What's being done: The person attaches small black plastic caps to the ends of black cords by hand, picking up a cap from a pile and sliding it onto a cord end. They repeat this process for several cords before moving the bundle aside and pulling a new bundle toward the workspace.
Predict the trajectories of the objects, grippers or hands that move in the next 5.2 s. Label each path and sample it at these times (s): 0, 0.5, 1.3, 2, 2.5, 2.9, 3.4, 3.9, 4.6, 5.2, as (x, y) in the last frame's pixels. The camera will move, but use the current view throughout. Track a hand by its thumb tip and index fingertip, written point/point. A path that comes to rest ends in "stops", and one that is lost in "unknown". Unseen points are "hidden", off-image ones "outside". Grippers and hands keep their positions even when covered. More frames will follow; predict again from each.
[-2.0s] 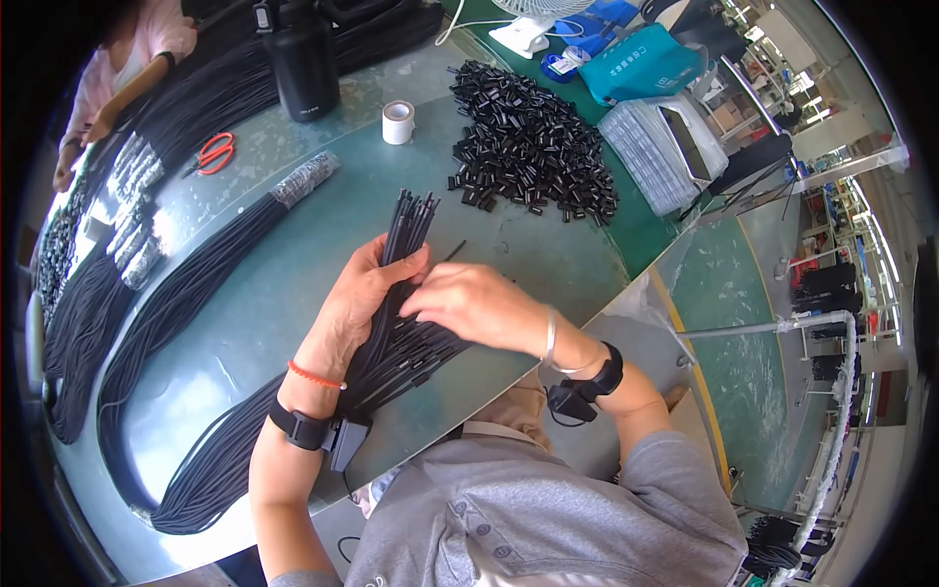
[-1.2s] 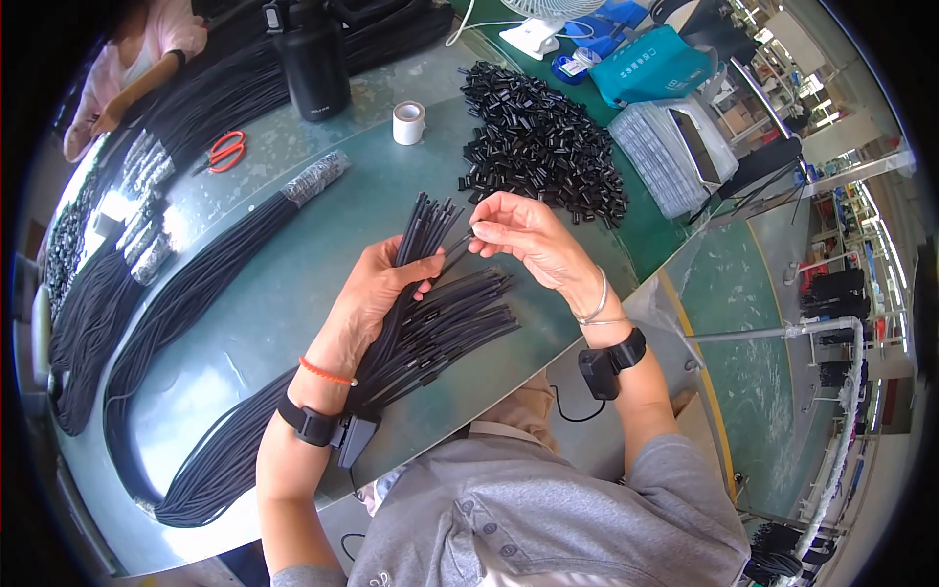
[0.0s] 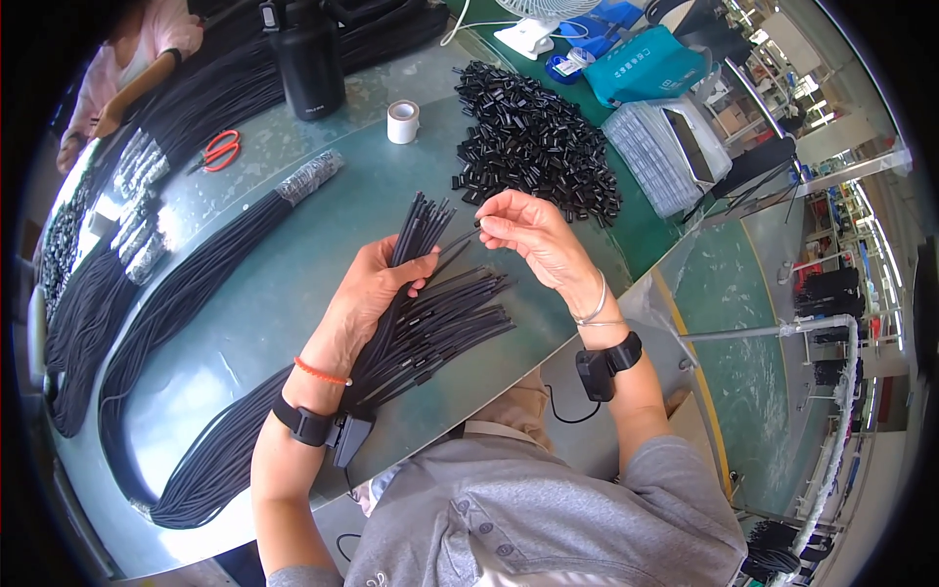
small black plastic cap: (478, 223) (466, 239) hidden hidden hidden hidden hidden hidden hidden hidden
left hand: (439, 262)/(435, 255) (437, 260)/(435, 255) (435, 257)/(435, 252) (423, 244)/(426, 244) (435, 255)/(435, 250) (435, 259)/(433, 252) (423, 243)/(421, 243) (434, 255)/(432, 251) (418, 242)/(417, 243) (433, 249)/(428, 248)
right hand: (488, 223)/(482, 216) (474, 241)/(473, 236) (500, 215)/(492, 204) (439, 287)/(439, 280) (484, 234)/(481, 219) (470, 233)/(469, 229) (426, 314)/(424, 307) (483, 224)/(481, 212) (453, 248)/(447, 243) (471, 201)/(462, 197)

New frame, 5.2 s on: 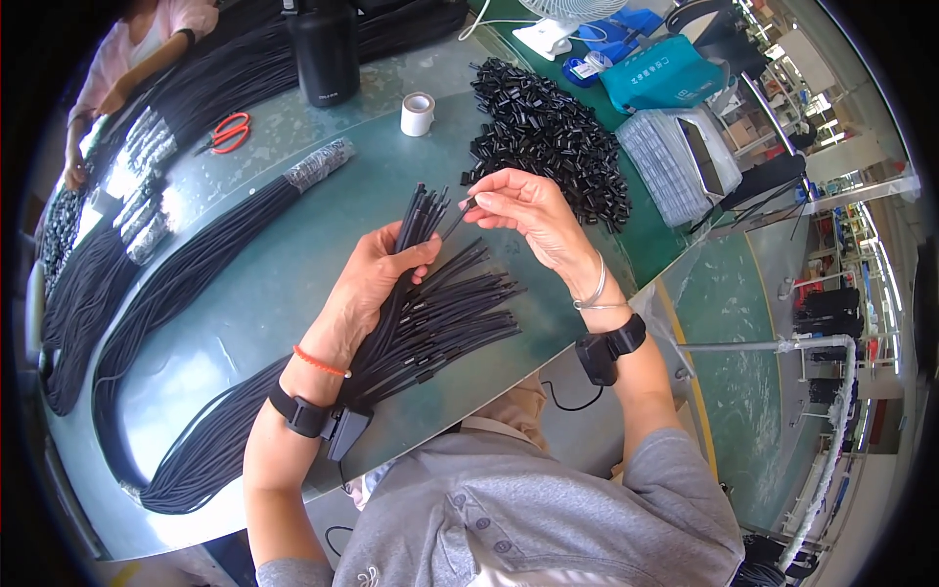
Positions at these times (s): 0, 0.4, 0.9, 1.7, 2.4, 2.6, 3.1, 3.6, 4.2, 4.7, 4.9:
small black plastic cap: (469, 203) (463, 220) hidden hidden hidden hidden hidden hidden hidden hidden hidden
small black plastic cap: hidden hidden (498, 194) (468, 222) hidden hidden hidden hidden hidden hidden hidden
small black plastic cap: hidden hidden hidden hidden hidden hidden hidden hidden hidden (461, 221) (448, 241)
right hand: (482, 199)/(473, 194) (471, 223)/(470, 218) (499, 204)/(500, 199) (475, 225)/(473, 216) (438, 275)/(438, 270) (431, 292)/(431, 286) (483, 222)/(483, 209) (482, 222)/(477, 212) (479, 217)/(483, 216) (471, 230)/(467, 215) (460, 245)/(457, 235)

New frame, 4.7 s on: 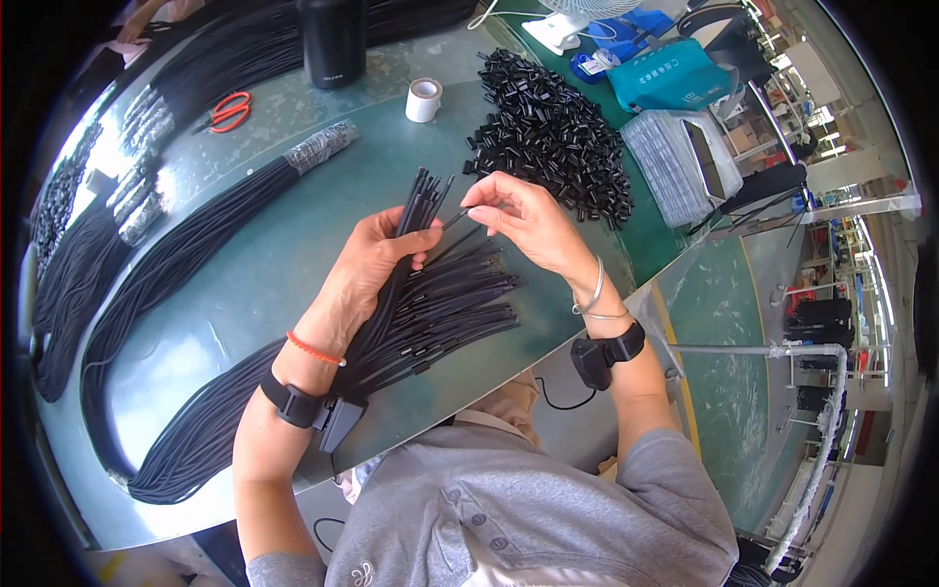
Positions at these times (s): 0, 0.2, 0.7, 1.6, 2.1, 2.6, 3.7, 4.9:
small black plastic cap: (465, 210) (451, 230) hidden hidden hidden hidden hidden hidden
right hand: (474, 220)/(471, 204) (463, 234)/(461, 224) (473, 212)/(465, 199) (483, 183)/(473, 172) (442, 254)/(438, 245) (482, 202)/(477, 189) (496, 175)/(488, 167) (441, 253)/(440, 250)

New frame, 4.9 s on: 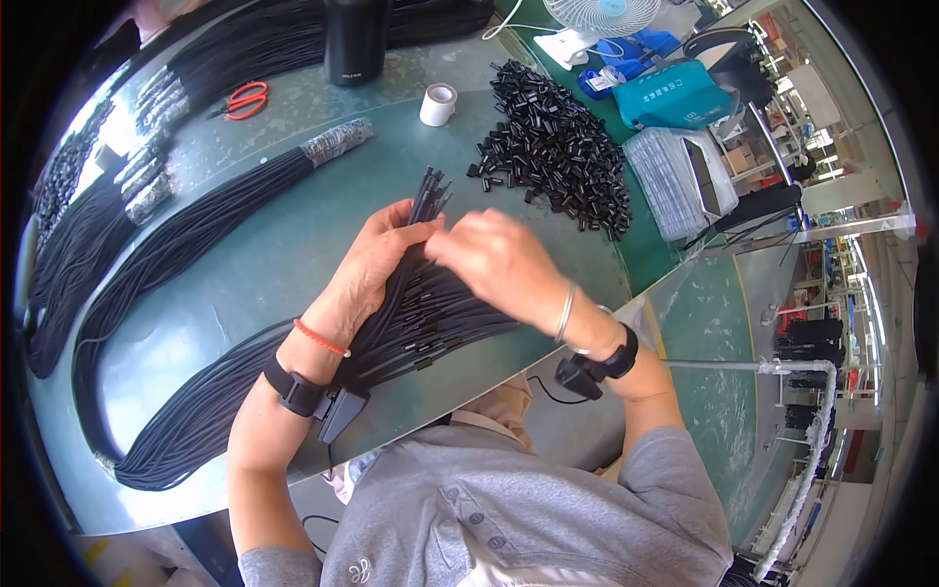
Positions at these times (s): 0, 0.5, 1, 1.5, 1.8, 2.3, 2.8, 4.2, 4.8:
small black plastic cap: hidden (483, 186) (468, 203) hidden hidden hidden hidden hidden hidden
small black plastic cap: hidden hidden hidden hidden (487, 197) (453, 223) hidden hidden hidden
right hand: (448, 252)/(447, 248) (489, 190)/(485, 177) (474, 202)/(470, 198) (473, 212)/(468, 207) (491, 200)/(492, 196) (460, 227)/(461, 223) (517, 191)/(505, 180) (471, 206)/(467, 196) (445, 277)/(445, 266)

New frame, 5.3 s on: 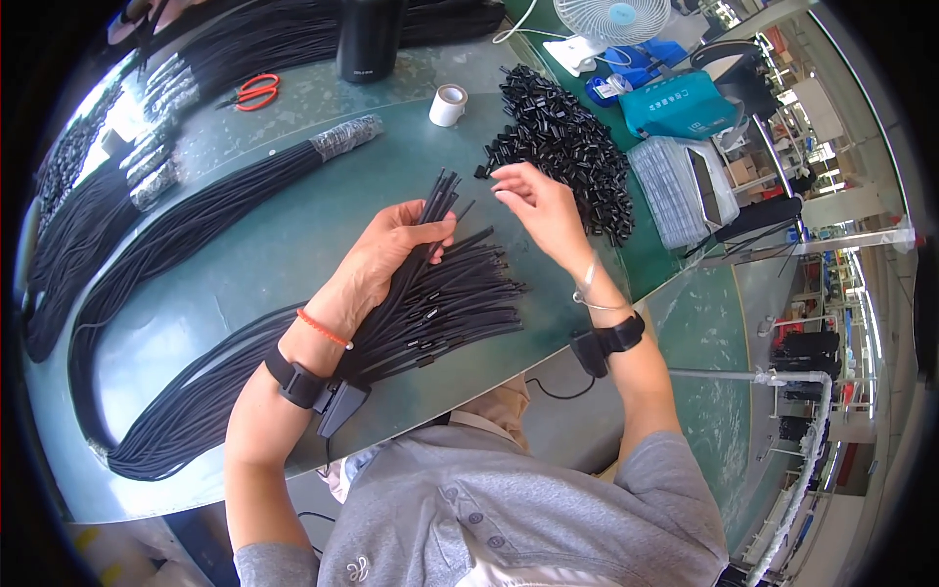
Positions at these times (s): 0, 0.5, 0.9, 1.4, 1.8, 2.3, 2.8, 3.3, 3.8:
small black plastic cap: (494, 189) (479, 206) hidden hidden hidden hidden hidden hidden hidden
small black plastic cap: hidden hidden hidden hidden (517, 182) (478, 211) hidden hidden hidden
small black plastic cap: hidden hidden hidden hidden hidden hidden (501, 196) (469, 204) hidden
right hand: (503, 200)/(498, 179) (489, 215)/(479, 201) (466, 259)/(456, 255) (449, 319)/(439, 313) (532, 191)/(523, 172) (484, 218)/(473, 207) (464, 255)/(451, 250) (485, 196)/(480, 192) (442, 264)/(432, 252)

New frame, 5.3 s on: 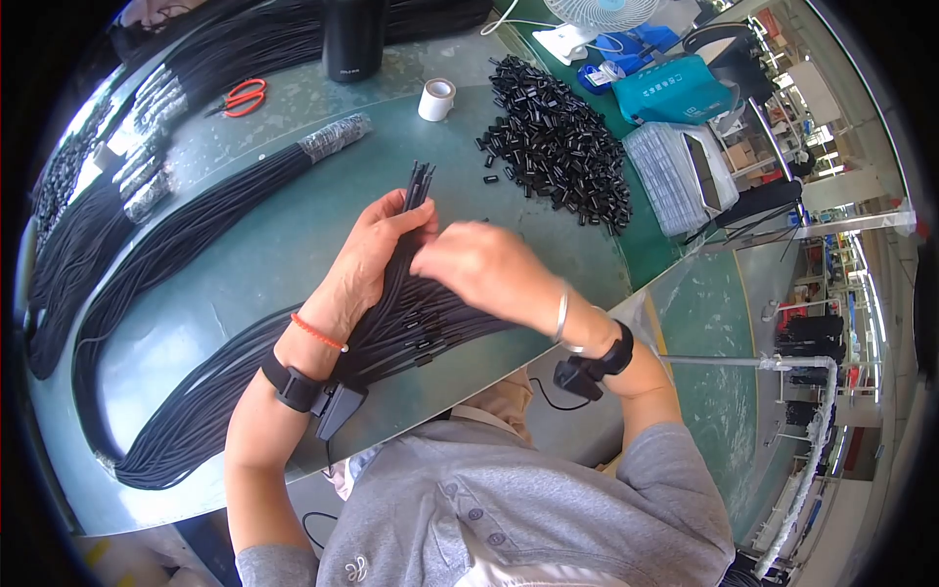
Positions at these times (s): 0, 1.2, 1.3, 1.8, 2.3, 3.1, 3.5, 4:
right hand: (442, 249)/(437, 242) (451, 264)/(449, 256) (447, 292)/(446, 283) (502, 190)/(500, 176) (457, 257)/(453, 248) (484, 198)/(474, 188) (482, 200)/(474, 191) (490, 186)/(496, 184)

